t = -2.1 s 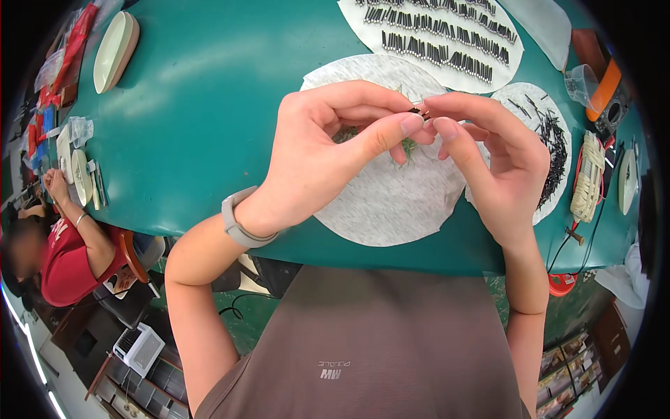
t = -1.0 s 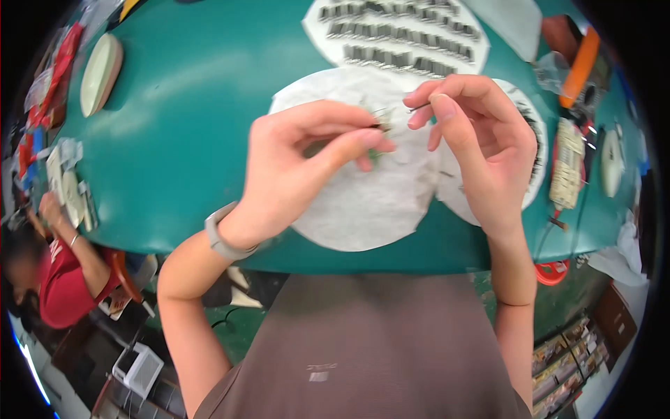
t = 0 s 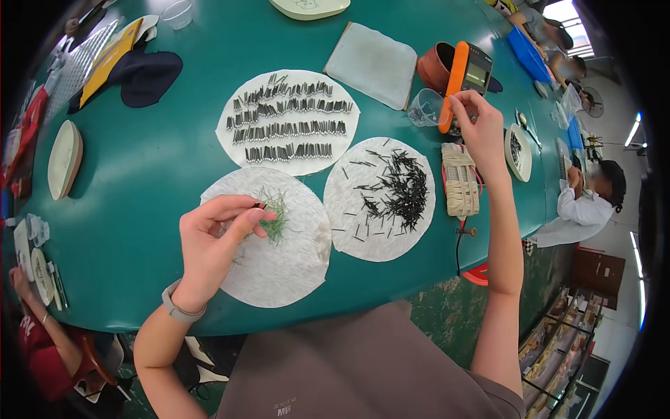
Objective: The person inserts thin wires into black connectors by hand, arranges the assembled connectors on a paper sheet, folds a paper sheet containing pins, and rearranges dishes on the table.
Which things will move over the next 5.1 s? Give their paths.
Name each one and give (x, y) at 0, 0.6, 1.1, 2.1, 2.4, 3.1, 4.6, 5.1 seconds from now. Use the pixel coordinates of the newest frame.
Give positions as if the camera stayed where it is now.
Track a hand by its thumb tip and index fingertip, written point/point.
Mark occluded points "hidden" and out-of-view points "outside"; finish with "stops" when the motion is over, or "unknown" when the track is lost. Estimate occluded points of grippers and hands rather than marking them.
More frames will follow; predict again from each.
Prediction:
small black connector: (259, 205) (257, 202) (252, 203) (271, 226) (268, 224) (293, 75) hidden hidden
left hand: (255, 215)/(259, 206) (254, 211)/(258, 203) (254, 212)/(256, 198) (268, 235)/(263, 204) (268, 231)/(259, 206) (240, 203)/(241, 183) (229, 117)/(220, 118) unknown
right hand: (451, 101)/(453, 102) (457, 106)/(459, 108) (450, 104)/(453, 105) (283, 228)/(271, 222) (280, 223)/(270, 217) (293, 70)/(297, 73) (455, 172)/(447, 156) unknown

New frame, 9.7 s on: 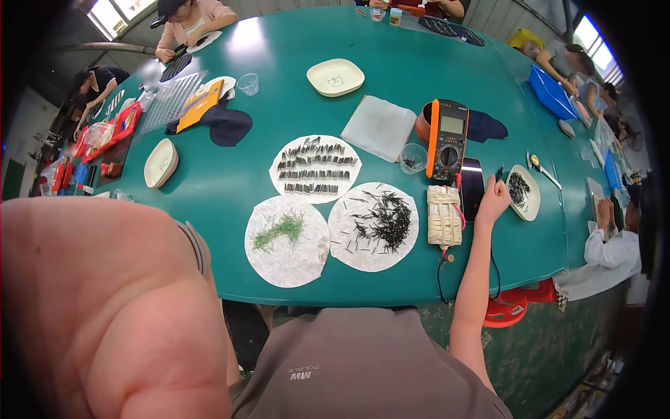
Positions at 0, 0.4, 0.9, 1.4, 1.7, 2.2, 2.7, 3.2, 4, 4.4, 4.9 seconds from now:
round paper sheet with rows of connectors: (315, 169) (315, 169) (315, 169) (315, 169) (316, 169) (315, 168) (298, 156) (291, 140) (286, 99) (278, 80) (279, 76)
cream dish with bear drawing: (335, 78) (335, 78) (335, 78) (335, 78) (335, 78) (335, 78) (335, 78) (336, 78) (354, 149) (363, 168) (380, 177)
right hand: (493, 174)/(498, 196) (491, 174)/(496, 196) (491, 174)/(495, 197) (491, 173)/(496, 196) (490, 173)/(495, 196) (491, 174)/(496, 196) (491, 172)/(495, 196) (341, 95)/(347, 91) (372, 173)/(376, 163) (382, 202)/(384, 184) (395, 216)/(399, 197)

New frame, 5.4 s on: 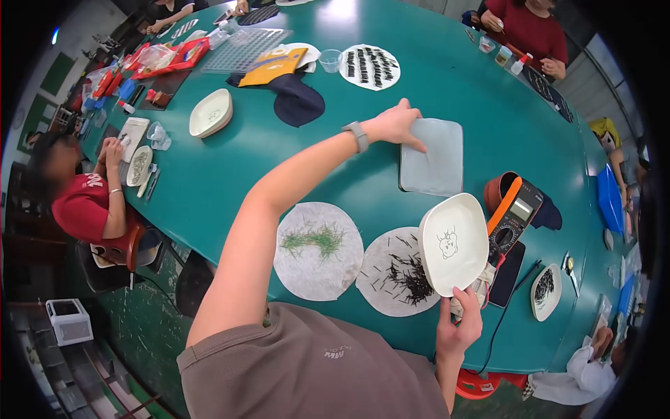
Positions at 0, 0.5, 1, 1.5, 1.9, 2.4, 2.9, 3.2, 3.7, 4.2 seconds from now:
round paper sheet with green wires: (318, 251) (318, 251) (318, 251) (312, 238) (296, 174) (293, 157) stops
round paper sheet with loose black pins: (399, 271) (399, 271) (399, 271) (399, 271) (399, 271) (399, 271) (399, 271) (409, 275) (406, 283) (403, 284)
cream dish with bear drawing: (453, 244) (441, 234) (409, 173) (397, 149) stops
grey rectangular pad: (431, 156) (273, 81) (261, 74) stops
left hand: (421, 151)/(416, 119) (249, 88)/(251, 89) (289, 182)/(287, 173) (297, 202)/(291, 198) (292, 139)/(290, 135) (298, 117)/(299, 113) (403, 233)/(406, 224) (417, 237)/(416, 231) (392, 257)/(402, 256) (396, 263)/(402, 261)
right hand: (446, 298)/(457, 289) (439, 292)/(450, 284) (419, 218)/(431, 211) (428, 250)/(437, 239) (447, 272)/(454, 266) (447, 269)/(454, 262) (449, 257)/(453, 254) (452, 260)/(455, 260) (440, 284)/(442, 273) (417, 229)/(414, 220)

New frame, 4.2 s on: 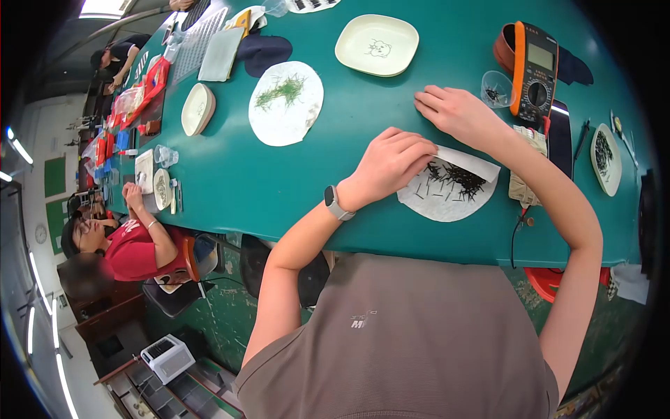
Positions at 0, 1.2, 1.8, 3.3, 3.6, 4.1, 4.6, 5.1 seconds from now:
round paper sheet with loose black pins: (447, 180) (446, 169) (441, 170) (462, 174) (454, 164) (417, 137) (281, 128) (272, 122)
left hand: (429, 158)/(433, 152) (442, 133)/(440, 127) (407, 158)/(406, 145) (435, 212)/(442, 205) (415, 174)/(422, 167) (356, 121)/(361, 110) (230, 130)/(232, 121) (226, 126)/(228, 118)
right hand: (438, 114)/(430, 105) (481, 158)/(486, 131) (483, 149)/(485, 143) (486, 155)/(484, 148) (488, 155)/(479, 138) (461, 138)/(436, 115) (314, 115)/(298, 116) (303, 116)/(292, 116)

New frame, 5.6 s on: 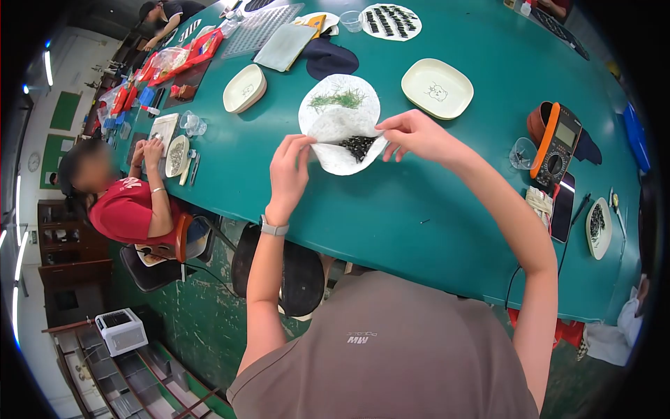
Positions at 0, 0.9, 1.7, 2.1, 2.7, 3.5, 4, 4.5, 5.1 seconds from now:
round paper sheet with loose black pins: (349, 144) (389, 176) (380, 168) (374, 173) (376, 172) (282, 130) (281, 118) (284, 120) (306, 124)
left hand: (307, 146)/(311, 140) (350, 181)/(355, 172) (366, 182)/(369, 153) (364, 168)/(365, 161) (367, 190)/(373, 179) (264, 105)/(270, 107) (264, 110)/(267, 98) (271, 117)/(267, 112) (370, 143)/(378, 137)
right hand: (387, 136)/(373, 134) (432, 217)/(429, 202) (395, 174)/(395, 131) (394, 191)/(385, 157) (389, 188)/(389, 179) (479, 195)/(480, 178) (507, 200)/(508, 185) (561, 272)/(564, 266) (568, 299)/(571, 295)

